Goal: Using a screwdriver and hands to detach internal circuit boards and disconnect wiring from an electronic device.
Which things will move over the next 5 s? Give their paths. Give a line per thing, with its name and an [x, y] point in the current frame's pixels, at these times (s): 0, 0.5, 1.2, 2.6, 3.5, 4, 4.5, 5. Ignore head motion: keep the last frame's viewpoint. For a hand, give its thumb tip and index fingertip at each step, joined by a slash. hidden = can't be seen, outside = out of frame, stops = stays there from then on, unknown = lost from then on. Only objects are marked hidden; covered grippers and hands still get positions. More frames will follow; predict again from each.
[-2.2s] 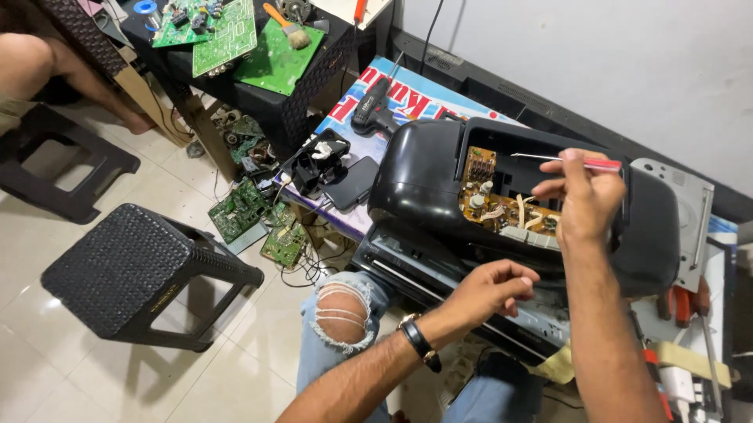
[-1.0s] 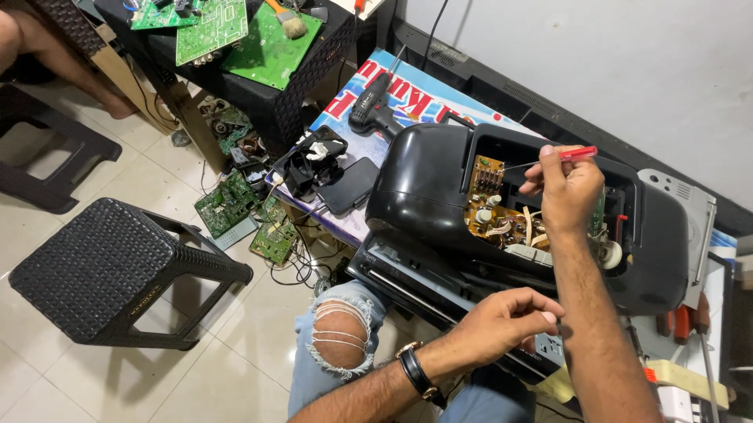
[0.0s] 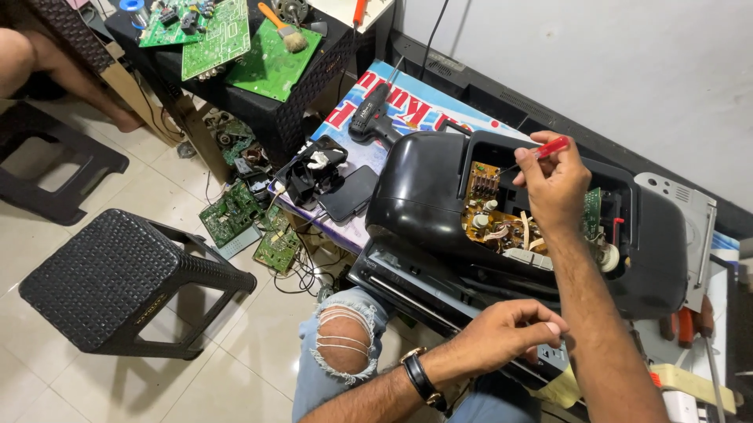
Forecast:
red-handled screwdriver: [538, 154] [531, 143] [543, 132] [535, 132] stops
left hand: [559, 329]/[566, 331] [567, 338]/[572, 341] [550, 139]/[531, 114] [537, 147]/[536, 139] [529, 153]/[525, 153] [532, 151]/[524, 156] [528, 153]/[516, 166] [530, 156]/[524, 165]
right hand: [521, 148]/[531, 140] [514, 139]/[517, 131] [525, 142]/[520, 144] [540, 117]/[542, 109] [527, 125]/[531, 113] [520, 127]/[534, 112] [536, 128]/[531, 113] [528, 128]/[531, 117]

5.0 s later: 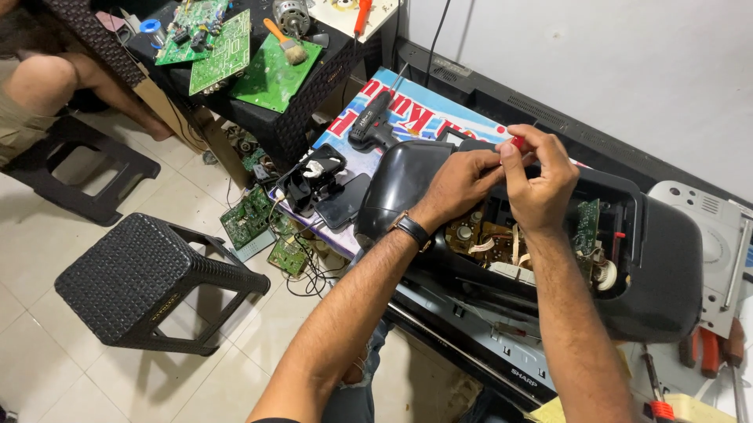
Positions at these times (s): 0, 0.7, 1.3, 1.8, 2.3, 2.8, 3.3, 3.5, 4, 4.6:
red-handled screwdriver: [515, 145] [519, 146] [519, 146] [519, 147] [519, 153] [516, 155] [518, 153] [524, 151] [526, 151] [540, 166]
left hand: [512, 168]/[508, 177] [515, 170]/[503, 181] [516, 164]/[509, 168] [503, 170]/[508, 171] [510, 169]/[511, 170] [517, 167]/[516, 158] [515, 166]/[511, 161] [515, 168]/[510, 167] [514, 166]/[507, 174] [527, 180]/[523, 178]
right hand: [504, 140]/[508, 128] [506, 143]/[509, 128] [502, 138]/[514, 134] [508, 140]/[505, 125] [509, 146]/[509, 125] [520, 142]/[519, 132] [515, 143]/[514, 130] [515, 143]/[517, 132] [516, 141]/[518, 132] [527, 162]/[536, 151]

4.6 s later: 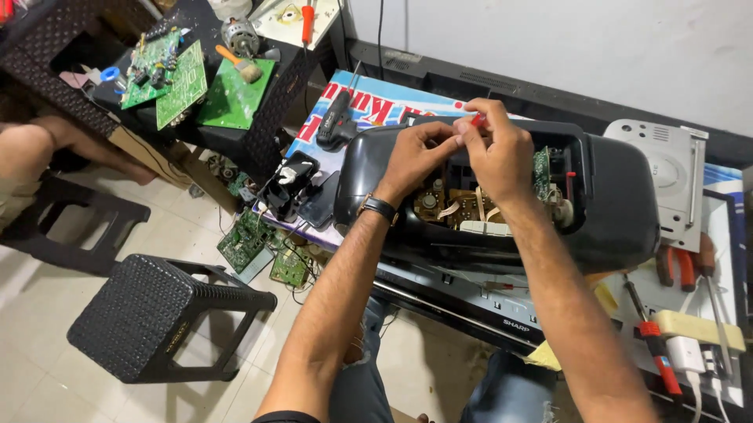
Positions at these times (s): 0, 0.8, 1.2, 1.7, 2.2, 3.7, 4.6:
red-handled screwdriver: [475, 122] [592, 294] [584, 305] [575, 301] [571, 303] stops
left hand: [468, 138]/[466, 137] [441, 156]/[444, 156] [439, 164]/[441, 158] [448, 170]/[448, 164] stops
right hand: [462, 121]/[467, 109] [592, 286]/[602, 277] [586, 297]/[597, 292] [575, 295]/[585, 289] [576, 296]/[576, 294] [572, 295]/[569, 294] [571, 295]/[569, 293]

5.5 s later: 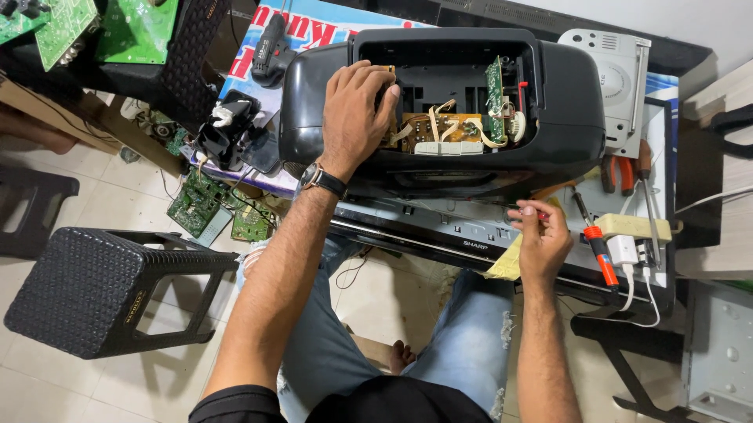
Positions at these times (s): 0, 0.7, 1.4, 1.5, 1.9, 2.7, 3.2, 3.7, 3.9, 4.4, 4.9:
red-handled screwdriver: [524, 210] [525, 213] [538, 228] [543, 233] [526, 259] [477, 249] [470, 227] [324, 323] [324, 323] hidden hidden
left hand: [396, 87]/[393, 80] [396, 86]/[392, 81] [407, 99]/[417, 91] [438, 154]/[443, 146] [466, 230]/[474, 199] [428, 168]/[447, 171] [419, 160]/[441, 159] [398, 162]/[415, 152] [398, 162]/[411, 150] [406, 164]/[417, 154] [372, 155]/[383, 143]
right hand: [529, 206]/[526, 203] [536, 205]/[531, 205] [567, 217]/[562, 214] [579, 220]/[572, 211] [574, 223]/[565, 217] [519, 238]/[526, 226] [491, 239]/[493, 233] [486, 249]/[489, 243] [472, 252]/[474, 248] [457, 262]/[457, 261] [431, 256]/[425, 252]

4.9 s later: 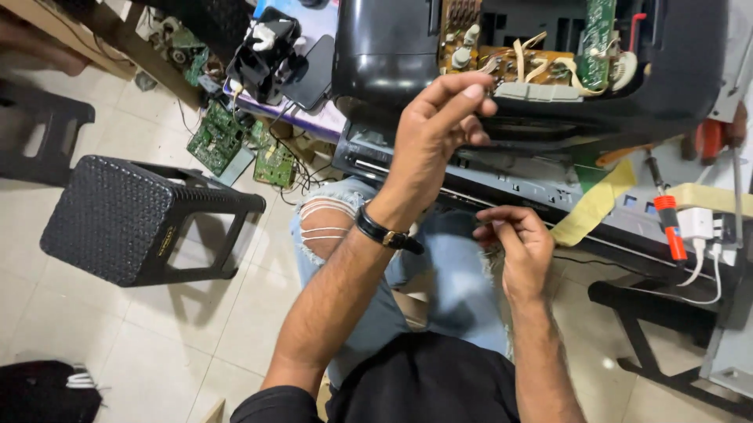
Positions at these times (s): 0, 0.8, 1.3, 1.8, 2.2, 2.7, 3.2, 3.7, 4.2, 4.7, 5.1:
left hand: [478, 94]/[489, 80] [484, 92]/[501, 85] [479, 94]/[499, 96] [482, 93]/[500, 99] [482, 94]/[500, 97] [480, 89]/[498, 93] [484, 91]/[504, 95] [491, 100]/[511, 105] [489, 99]/[507, 104] [488, 108]/[501, 98] [468, 97]/[472, 94]
right hand: [498, 216]/[492, 213] [561, 192]/[552, 183] [519, 175]/[524, 172] [517, 171]/[523, 171] [517, 171]/[523, 173] [519, 171]/[525, 173] [524, 173]/[527, 172] [530, 173]/[531, 179] [527, 177]/[527, 171] [454, 252]/[443, 247] [433, 251]/[433, 251]

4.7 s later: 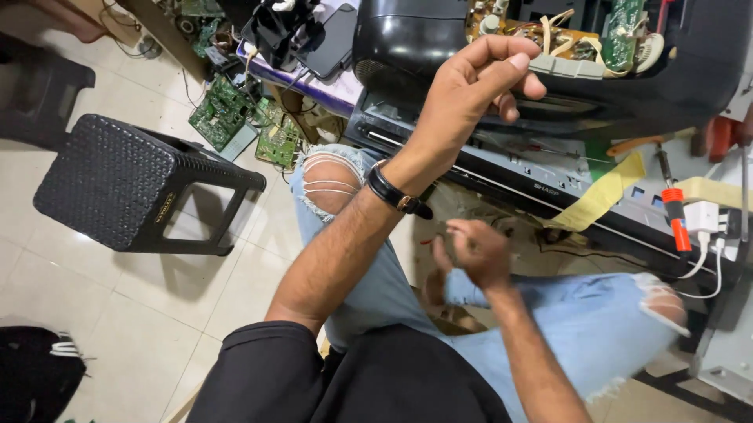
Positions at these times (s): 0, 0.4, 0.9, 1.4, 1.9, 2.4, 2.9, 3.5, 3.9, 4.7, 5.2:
red-handled screwdriver: hidden hidden hidden [550, 184] [668, 131] [652, 119] [609, 125] [609, 127] [579, 120] [588, 124] [626, 91]
left hand: [524, 62]/[537, 54] [500, 57]/[503, 56] [538, 60]/[541, 50] [545, 42]/[551, 26] [564, 63]/[579, 48] [573, 60]/[592, 45] [575, 57]/[584, 44] [564, 58]/[576, 52] [549, 50]/[557, 42] [556, 52]/[563, 46] [542, 49]/[555, 51]
right hand: [461, 230]/[450, 225] [435, 236]/[434, 237] [426, 185]/[434, 186] [543, 183]/[547, 166] [668, 142]/[687, 129] [657, 131]/[675, 122] [631, 133]/[612, 126] [635, 134]/[610, 128] [600, 134]/[578, 121] [597, 135]/[584, 119] [644, 96]/[626, 82]

